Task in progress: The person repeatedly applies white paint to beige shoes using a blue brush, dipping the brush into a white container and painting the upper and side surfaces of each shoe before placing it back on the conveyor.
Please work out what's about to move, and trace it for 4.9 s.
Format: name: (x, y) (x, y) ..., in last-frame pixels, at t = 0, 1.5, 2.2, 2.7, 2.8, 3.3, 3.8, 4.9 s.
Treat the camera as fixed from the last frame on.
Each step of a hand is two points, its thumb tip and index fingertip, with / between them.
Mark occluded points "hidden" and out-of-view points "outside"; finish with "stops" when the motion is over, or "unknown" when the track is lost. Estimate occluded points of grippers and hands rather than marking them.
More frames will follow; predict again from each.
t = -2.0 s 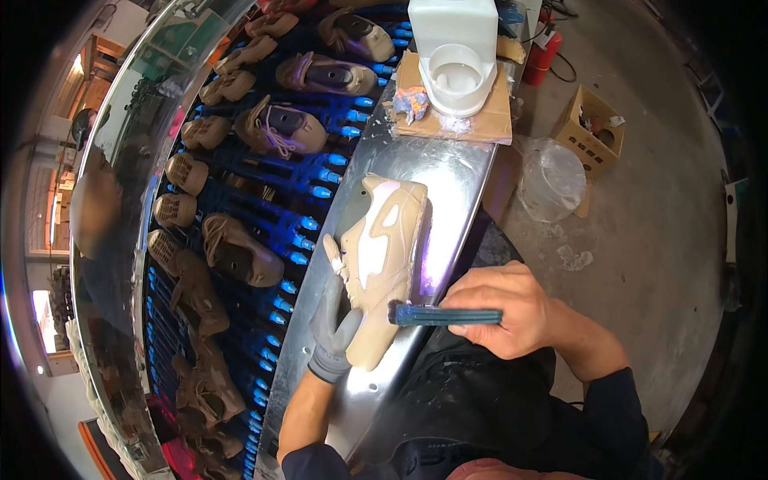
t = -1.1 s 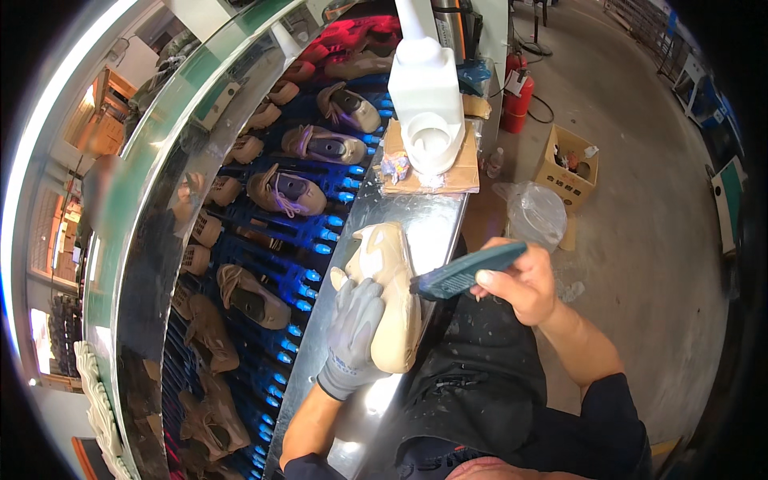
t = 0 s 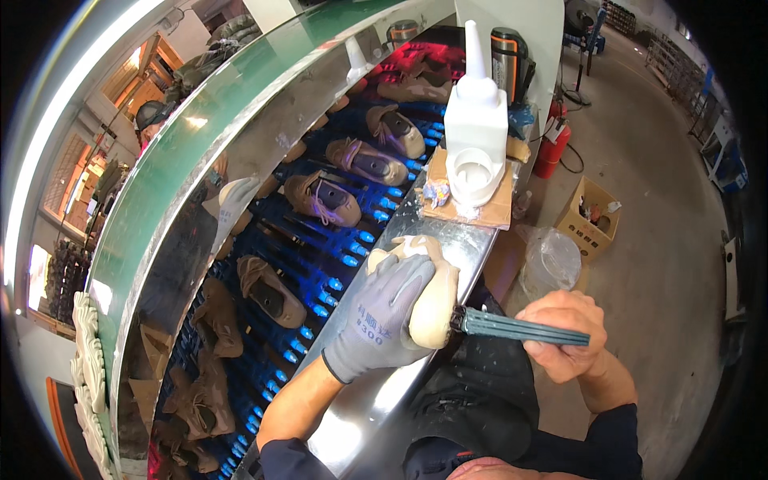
blue brush: (518, 328) (528, 182) (489, 161) (505, 190) (504, 205) (491, 227) (492, 261) (481, 280)
beige sneaker: (426, 288) (386, 238) (398, 282) (405, 298) (409, 302) (412, 310) (416, 308) (419, 294)
left hand: (435, 330)/(434, 267) (401, 281)/(384, 240) (375, 303)/(380, 270) (376, 309)/(396, 281) (374, 314)/(396, 286) (377, 323)/(403, 295) (378, 317)/(405, 293) (390, 301)/(408, 276)
right hand: (520, 343)/(523, 326) (531, 186)/(527, 183) (492, 166)/(494, 161) (517, 184)/(513, 191) (514, 201)/(505, 205) (505, 228)/(497, 228) (500, 271)/(496, 253) (490, 291)/(487, 273)

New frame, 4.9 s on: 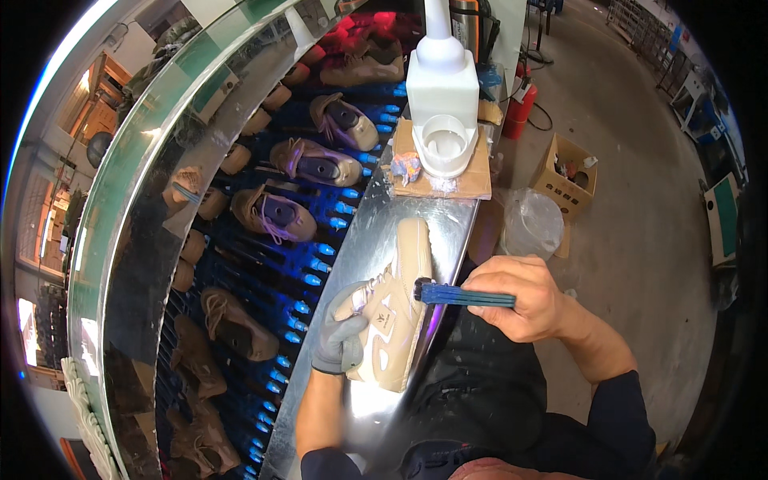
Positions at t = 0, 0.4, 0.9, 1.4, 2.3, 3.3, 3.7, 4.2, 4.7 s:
blue brush: (463, 295) (457, 331) (459, 298) (462, 307) (467, 294) (455, 328) (463, 332) (469, 250) (473, 255)
beige sneaker: (394, 306) (395, 305) (393, 300) (381, 287) (387, 288) (383, 271) (382, 265) (384, 248) (383, 244)
left hand: (363, 322)/(379, 285) (364, 318)/(377, 282) (363, 313)/(379, 277) (345, 295)/(361, 257) (353, 298)/(361, 260) (347, 279)/(354, 242) (347, 267)/(353, 232) (346, 236)/(353, 211) (341, 230)/(348, 207)
right hand: (475, 306)/(470, 289) (485, 330)/(463, 321) (476, 302)/(466, 288) (471, 310)/(465, 295) (476, 305)/(473, 288) (468, 328)/(460, 317) (484, 325)/(469, 318) (485, 261)/(478, 247) (484, 269)/(479, 252)

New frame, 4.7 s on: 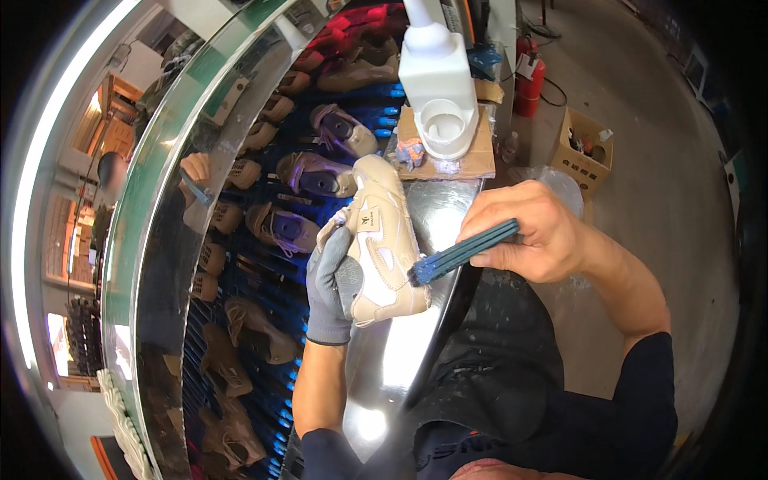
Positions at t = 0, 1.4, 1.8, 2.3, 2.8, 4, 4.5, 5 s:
blue brush: (463, 252) (455, 260) (456, 256) (440, 338) (419, 271) (440, 209) (446, 212) (433, 213)
beige sneaker: (384, 242) (370, 215) (366, 219) (380, 268) (376, 276) (252, 294) hidden hidden
left hand: (340, 232)/(347, 209) (318, 207)/(339, 189) (310, 215)/(333, 193) (343, 269)/(375, 235) (352, 282)/(378, 248) (240, 287)/(243, 280) (246, 288)/(236, 279) (291, 260)/(265, 241)
right hand: (477, 265)/(468, 249) (494, 268)/(483, 264) (495, 262)/(482, 254) (455, 325)/(445, 306) (438, 288)/(427, 262) (447, 210)/(446, 220) stops

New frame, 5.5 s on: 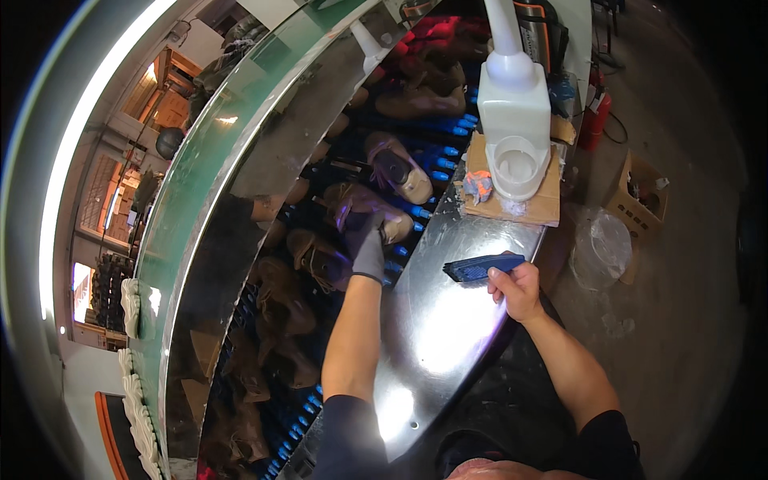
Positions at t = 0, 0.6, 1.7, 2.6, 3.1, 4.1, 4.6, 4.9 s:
blue brush: (484, 266) (532, 237) (550, 164) (550, 159) (503, 273) (496, 291) (497, 323) (499, 320)
beige sneaker: (367, 212) (418, 328) (409, 303) (434, 324) (430, 326) (429, 327) (432, 325) (435, 313)
left hand: (374, 213)/(376, 218) (376, 370)/(362, 323) (438, 360)/(375, 270) (441, 378)/(433, 339) (402, 366)/(402, 332) (403, 373)/(399, 338) (404, 370)/(403, 333) (434, 356)/(414, 325)
right hand: (491, 269)/(490, 275) (545, 237)/(538, 244) (553, 170)/(553, 170) (564, 152)/(558, 159) (512, 282)/(506, 280) (510, 297)/(499, 282) (503, 331)/(501, 316) (509, 326)/(500, 323)

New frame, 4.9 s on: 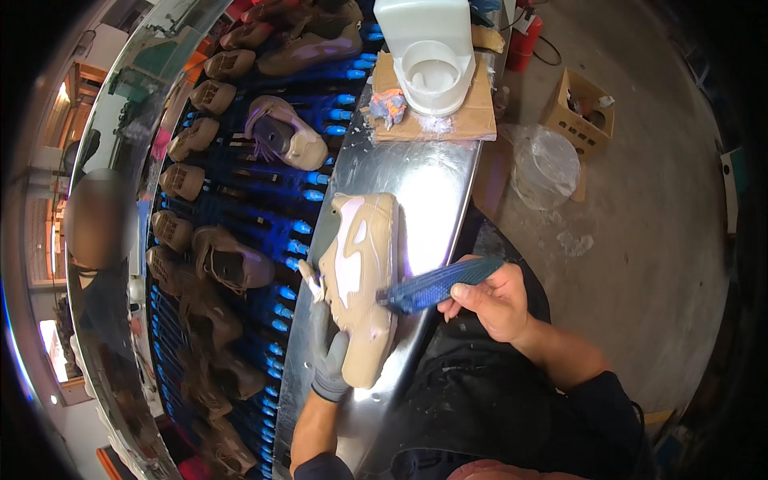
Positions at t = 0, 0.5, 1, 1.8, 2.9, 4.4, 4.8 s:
blue brush: (439, 284) (438, 286) (432, 337) (472, 292) (484, 301) (520, 285) (517, 276)
beige sneaker: (360, 286) (367, 281) (369, 279) (379, 270) (380, 265) (407, 217) (414, 208)
left hand: (374, 330)/(342, 300) (360, 325)/(337, 298) (360, 324)/(352, 322) (405, 318)/(372, 281) (399, 313)/(383, 273) (420, 268)/(416, 172) (424, 246)/(427, 174)
right hand: (454, 290)/(441, 288) (449, 294)/(443, 286) (447, 339)/(434, 326) (490, 297)/(478, 284) (499, 309)/(494, 293) (542, 287)/(534, 275) (555, 273)/(533, 268)

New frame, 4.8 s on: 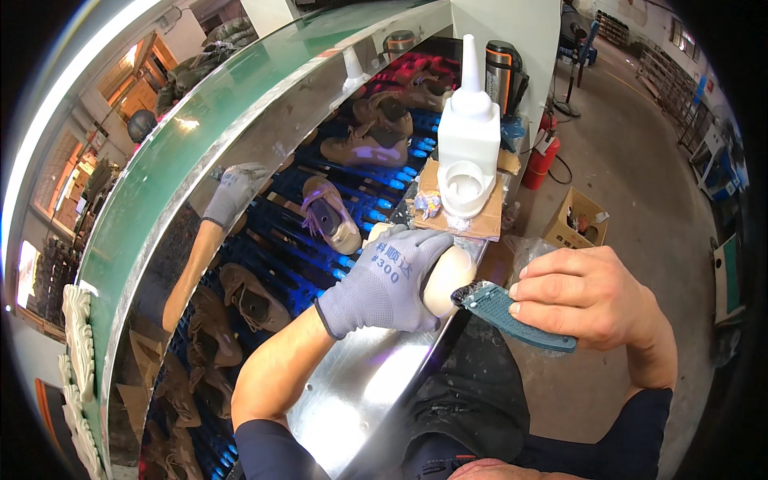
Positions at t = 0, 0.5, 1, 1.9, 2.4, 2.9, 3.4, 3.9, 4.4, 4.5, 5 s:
blue brush: (510, 317) (512, 205) (473, 179) (478, 249) (473, 248) (471, 293) (467, 315) (455, 303) (446, 339) (444, 329) (448, 341)
beige sneaker: (442, 276) (368, 247) (381, 271) (386, 323) (391, 327) (393, 322) (398, 315) (394, 309) stops
left hand: (443, 305)/(456, 253) (385, 289)/(359, 243) (361, 304)/(357, 256) (354, 343)/(376, 305) (366, 344)/(387, 311) (362, 339)/(392, 306) (370, 327)/(386, 291) (368, 322)/(388, 290) (372, 322)/(390, 287) (373, 322)/(390, 286) (370, 317)/(385, 282)
right hand: (536, 319)/(521, 308) (519, 208)/(517, 208) (477, 184)/(484, 181) (495, 246)/(484, 247) (485, 247)/(479, 248) (479, 302)/(473, 284) (473, 323)/(471, 309) (465, 314)/(460, 296) (475, 345)/(454, 331) (473, 337)/(453, 321) (463, 348)/(454, 334)

